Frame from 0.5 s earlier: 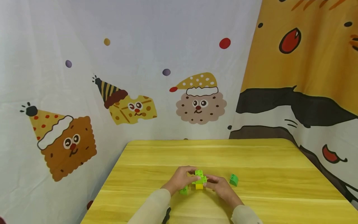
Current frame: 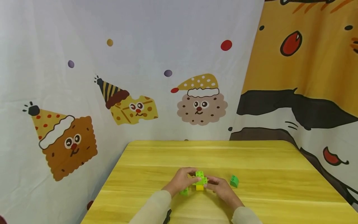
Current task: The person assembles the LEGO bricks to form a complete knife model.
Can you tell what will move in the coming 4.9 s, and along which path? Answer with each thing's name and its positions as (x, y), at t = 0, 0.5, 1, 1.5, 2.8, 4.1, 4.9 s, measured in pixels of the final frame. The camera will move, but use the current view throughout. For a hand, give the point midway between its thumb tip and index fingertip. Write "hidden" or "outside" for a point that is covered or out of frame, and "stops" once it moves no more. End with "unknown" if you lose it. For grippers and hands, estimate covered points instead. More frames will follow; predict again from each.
left hand: (202, 176) (202, 176) (201, 176) (201, 176) (201, 176) (197, 175) (182, 183)

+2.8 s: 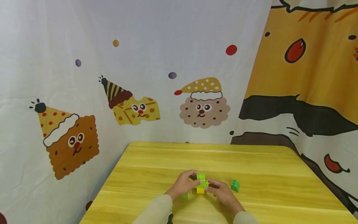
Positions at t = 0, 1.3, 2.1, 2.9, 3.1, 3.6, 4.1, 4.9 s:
lime green square brick: (186, 195) (186, 195) (186, 195) (186, 195) (185, 193) (186, 193) (187, 194) (190, 186)
left hand: (203, 179) (199, 178) (184, 185) (185, 194) (186, 195) (186, 195) (187, 196) (190, 187)

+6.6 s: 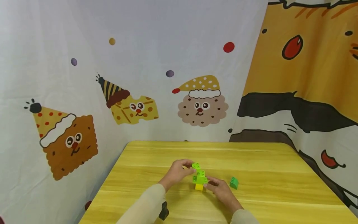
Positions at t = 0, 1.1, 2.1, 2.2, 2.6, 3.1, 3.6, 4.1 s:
left hand: (197, 168) (201, 171) stops

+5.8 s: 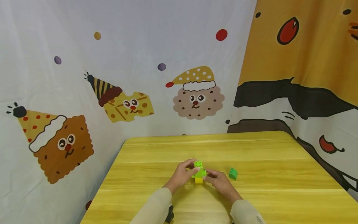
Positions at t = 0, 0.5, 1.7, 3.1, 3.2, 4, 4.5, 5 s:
dark green sloped brick: (233, 174) (233, 174) (233, 174) (232, 173) (232, 173) (224, 165) (213, 156) (203, 155)
left hand: (200, 165) (200, 165) (199, 166) (194, 176) stops
right hand: (205, 175) (204, 175) (221, 157) (234, 174) (234, 174) (226, 165) (215, 157) (205, 156)

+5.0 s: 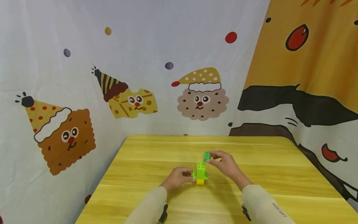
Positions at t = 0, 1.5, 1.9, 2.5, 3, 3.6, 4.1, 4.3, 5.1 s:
dark green sloped brick: (207, 156) (201, 162) (201, 162) (201, 163) (201, 162) (203, 159) (202, 157) stops
left hand: (196, 177) (196, 176) (197, 176) (197, 176) (198, 177) (198, 172) (199, 170) stops
right hand: (208, 157) (200, 165) (201, 165) (202, 164) (203, 164) (206, 160) (206, 161) (206, 162) (205, 165)

